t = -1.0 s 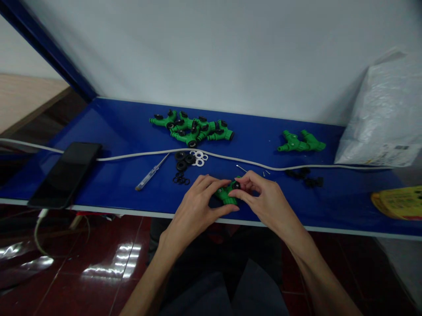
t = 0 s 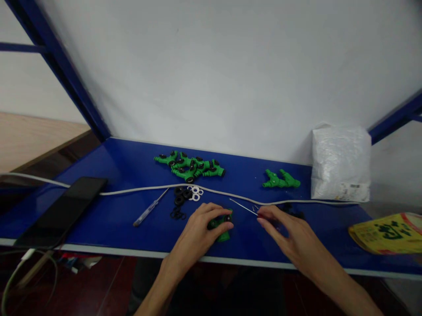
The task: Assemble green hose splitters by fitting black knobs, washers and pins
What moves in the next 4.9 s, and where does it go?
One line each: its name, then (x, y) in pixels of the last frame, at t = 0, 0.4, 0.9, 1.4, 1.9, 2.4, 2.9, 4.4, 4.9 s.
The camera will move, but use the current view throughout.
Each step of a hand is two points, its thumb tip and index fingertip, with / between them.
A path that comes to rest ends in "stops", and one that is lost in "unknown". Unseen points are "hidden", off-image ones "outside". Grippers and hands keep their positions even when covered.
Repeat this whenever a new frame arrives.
screwdriver with red and clear handle: (260, 216) (259, 214) (248, 213) hidden hidden hidden hidden hidden hidden
left hand: (233, 226)/(235, 215) (234, 227)/(235, 216) (234, 229)/(236, 217) (230, 226)/(235, 216) (224, 225)/(224, 213) (231, 226)/(231, 218) (232, 219)/(231, 213) (230, 221)/(230, 215) (230, 223)/(229, 215)
right hand: (261, 218)/(257, 216) (268, 217)/(253, 212) (264, 212)/(245, 216) (245, 210)/(237, 216) (238, 211)/(225, 215) (243, 212)/(230, 214) (252, 206)/(244, 208) (238, 211)/(241, 216) (243, 222)/(253, 232)

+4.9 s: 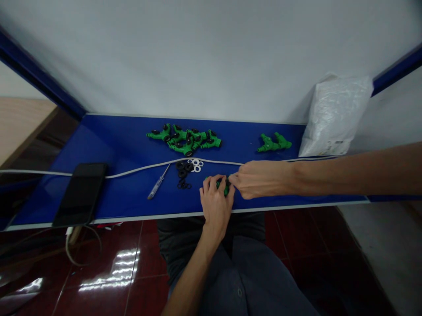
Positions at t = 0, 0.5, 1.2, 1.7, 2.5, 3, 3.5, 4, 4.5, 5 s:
green Y-shaped hose splitter: (224, 186) (227, 184) (227, 183) (232, 183) (228, 184) (226, 187) (225, 188) (225, 189) (229, 186) (230, 187)
screwdriver with red and clear handle: hidden (245, 170) (270, 165) (272, 171) (262, 177) (253, 177) (233, 195) (233, 198) (248, 187) (259, 178)
black valve knob: hidden hidden hidden hidden (256, 181) (235, 182) (231, 182) (227, 183) stops
left hand: (229, 185)/(228, 179) (230, 184)/(228, 176) (231, 178)/(233, 174) (232, 180)/(239, 173) (229, 195)/(213, 171) (224, 195)/(215, 175) stops
right hand: (241, 185)/(249, 192) (242, 170)/(244, 176) (270, 167)/(266, 165) (272, 170)/(268, 163) (257, 179)/(249, 179) (234, 185)/(232, 178) (231, 186)/(219, 185) (230, 188)/(216, 187) (248, 176)/(244, 167) (257, 179)/(255, 181)

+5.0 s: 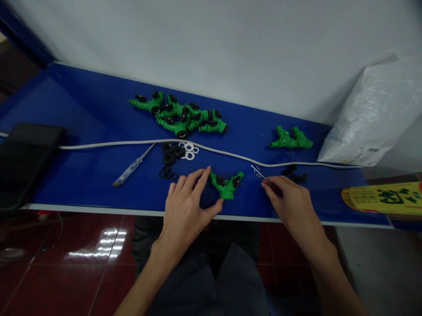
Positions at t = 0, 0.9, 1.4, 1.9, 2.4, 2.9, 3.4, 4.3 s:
screwdriver with red and clear handle: (266, 179) hidden hidden (228, 188) (226, 189) (241, 191) (232, 195) (260, 178)
left hand: (216, 196)/(209, 167) (220, 187)/(221, 172) (217, 186)/(220, 175) (212, 182)/(221, 175) (211, 181)/(221, 175) (210, 182)/(221, 177) (208, 181)/(220, 178) (225, 187)/(231, 181)
right hand: (262, 181)/(259, 183) (226, 181)/(222, 180) (234, 182)/(228, 180) (232, 186)/(219, 182) (231, 185)/(219, 182) (232, 186)/(225, 182) (233, 192)/(220, 184) (284, 186)/(260, 178)

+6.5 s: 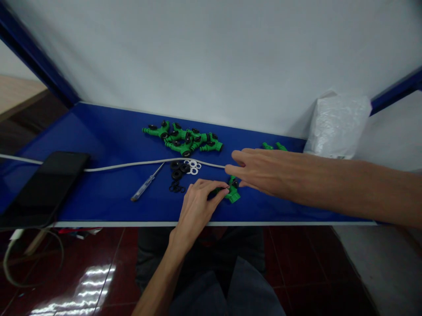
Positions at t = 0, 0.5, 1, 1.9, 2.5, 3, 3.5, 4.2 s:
right hand: (254, 179)/(230, 176) (242, 178)/(228, 178) unknown

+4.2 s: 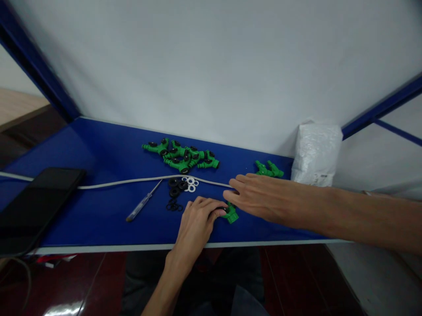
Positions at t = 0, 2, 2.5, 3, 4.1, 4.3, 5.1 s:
screwdriver with red and clear handle: hidden hidden hidden (240, 202) hidden hidden (254, 210)
right hand: (241, 200)/(229, 200) (242, 202)/(245, 200) (237, 209)/(240, 212) (244, 204)/(244, 206) (235, 208)/(230, 208) unknown

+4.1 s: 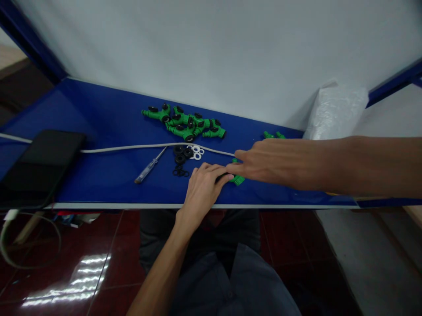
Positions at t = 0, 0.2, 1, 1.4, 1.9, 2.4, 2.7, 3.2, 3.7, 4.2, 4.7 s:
green Y-shaped hose splitter: (236, 176) (236, 176) (235, 176) (236, 175) (224, 171) (232, 168) (235, 169) (235, 175) (231, 175) (231, 172) (230, 177)
left hand: (232, 177)/(233, 174) (232, 177)/(233, 173) (230, 174)/(233, 172) (220, 175)/(221, 172) (187, 172)/(190, 167) (202, 164)/(197, 166) (236, 159)/(226, 163) (236, 163)/(229, 162) (230, 168)/(231, 166) (237, 172)/(235, 163) (228, 172)/(232, 168)

